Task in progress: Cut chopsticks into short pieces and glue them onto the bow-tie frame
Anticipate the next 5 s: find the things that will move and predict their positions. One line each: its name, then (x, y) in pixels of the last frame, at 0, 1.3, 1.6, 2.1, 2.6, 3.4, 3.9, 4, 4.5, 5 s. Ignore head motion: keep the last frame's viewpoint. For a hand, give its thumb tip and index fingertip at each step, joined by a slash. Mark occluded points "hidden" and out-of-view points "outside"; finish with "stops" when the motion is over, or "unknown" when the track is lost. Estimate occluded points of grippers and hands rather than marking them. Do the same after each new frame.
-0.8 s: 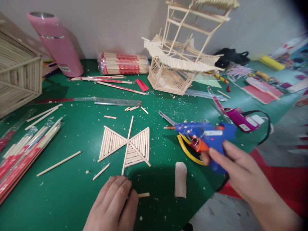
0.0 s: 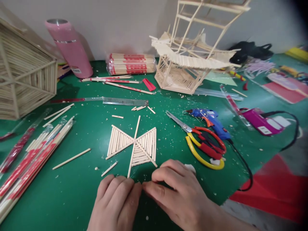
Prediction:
left hand: (133, 195)/(144, 188) (125, 177)/(129, 175) (125, 178)/(129, 175) (130, 172)/(132, 167) (141, 166)/(142, 167) (133, 175)/(139, 165) (134, 173)/(138, 164) (134, 174)/(138, 164) (133, 175)/(138, 163) (131, 168)/(132, 166)
right hand: (148, 188)/(144, 189) (148, 164)/(143, 165) (147, 164)/(140, 159) (153, 160)/(153, 157) (158, 161)/(155, 160) stops

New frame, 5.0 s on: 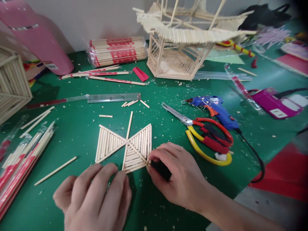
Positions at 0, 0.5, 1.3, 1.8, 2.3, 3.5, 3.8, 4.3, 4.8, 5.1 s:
left hand: (122, 176)/(123, 174) (125, 178)/(129, 169) (125, 183)/(128, 168) (122, 184)/(117, 173) (123, 176)/(121, 175) (120, 181)/(121, 178) (119, 182)/(121, 177) (119, 182)/(121, 179) (124, 183)/(120, 182) (121, 192)/(119, 189)
right hand: (152, 165)/(150, 162) (152, 165)/(150, 163) (152, 164)/(150, 162) (166, 159)/(162, 152) (154, 168)/(147, 167) (153, 166)/(148, 168) (152, 166)/(147, 166) (152, 166)/(147, 167) (169, 160)/(160, 155) (186, 157)/(182, 144)

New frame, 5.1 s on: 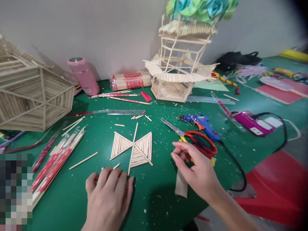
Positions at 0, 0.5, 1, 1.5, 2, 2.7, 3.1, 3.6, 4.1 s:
left hand: (130, 176)/(128, 176) (131, 170)/(130, 171) (131, 166)/(131, 171) (131, 166)/(131, 172) (130, 166)/(131, 172) (130, 166)/(130, 174) (131, 166)/(130, 175) (131, 166)/(130, 173) (124, 170)/(124, 170)
right hand: (175, 154)/(172, 145) (157, 164)/(154, 159) (150, 160)/(148, 163) (151, 161)/(148, 165) (150, 160)/(148, 164) (151, 158)/(150, 163) (151, 158)/(150, 164) (157, 154)/(154, 154) (165, 151)/(163, 148)

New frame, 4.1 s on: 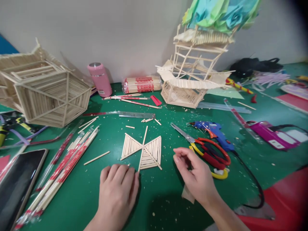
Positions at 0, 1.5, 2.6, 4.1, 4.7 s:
left hand: (135, 171)/(135, 171) (137, 177)/(142, 168) (136, 182)/(141, 170) (136, 176)/(142, 169) (137, 173)/(140, 173)
right hand: (176, 156)/(173, 153) (158, 171)/(153, 170) stops

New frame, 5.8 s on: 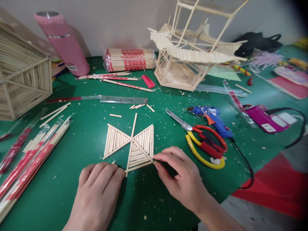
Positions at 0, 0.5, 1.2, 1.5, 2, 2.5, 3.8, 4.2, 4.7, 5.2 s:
red and yellow scissors: (194, 132) (194, 132) (194, 132) (194, 132) (194, 132) (194, 132) (194, 132) (194, 133) (205, 129) (192, 166)
short chopstick piece: (139, 166) (138, 166) (139, 165) (139, 165) (139, 164) (139, 164) (133, 166) (127, 164) (112, 151) (126, 144)
left hand: (117, 179)/(124, 174) (118, 178)/(125, 172) (122, 175)/(126, 171) (122, 174)/(128, 169) (123, 174)/(129, 169) (123, 174)/(129, 169) (117, 178)/(124, 174) (112, 178)/(118, 173) (105, 169)/(109, 166) (121, 165)/(129, 167)
right hand: (160, 164)/(154, 159) (158, 161)/(152, 162) (156, 161)/(150, 163) (156, 161)/(150, 163) (156, 161)/(150, 162) (156, 162)/(151, 163) (192, 147)/(189, 133) (210, 143)/(209, 129) (213, 145)/(210, 132) (191, 190)/(192, 158)

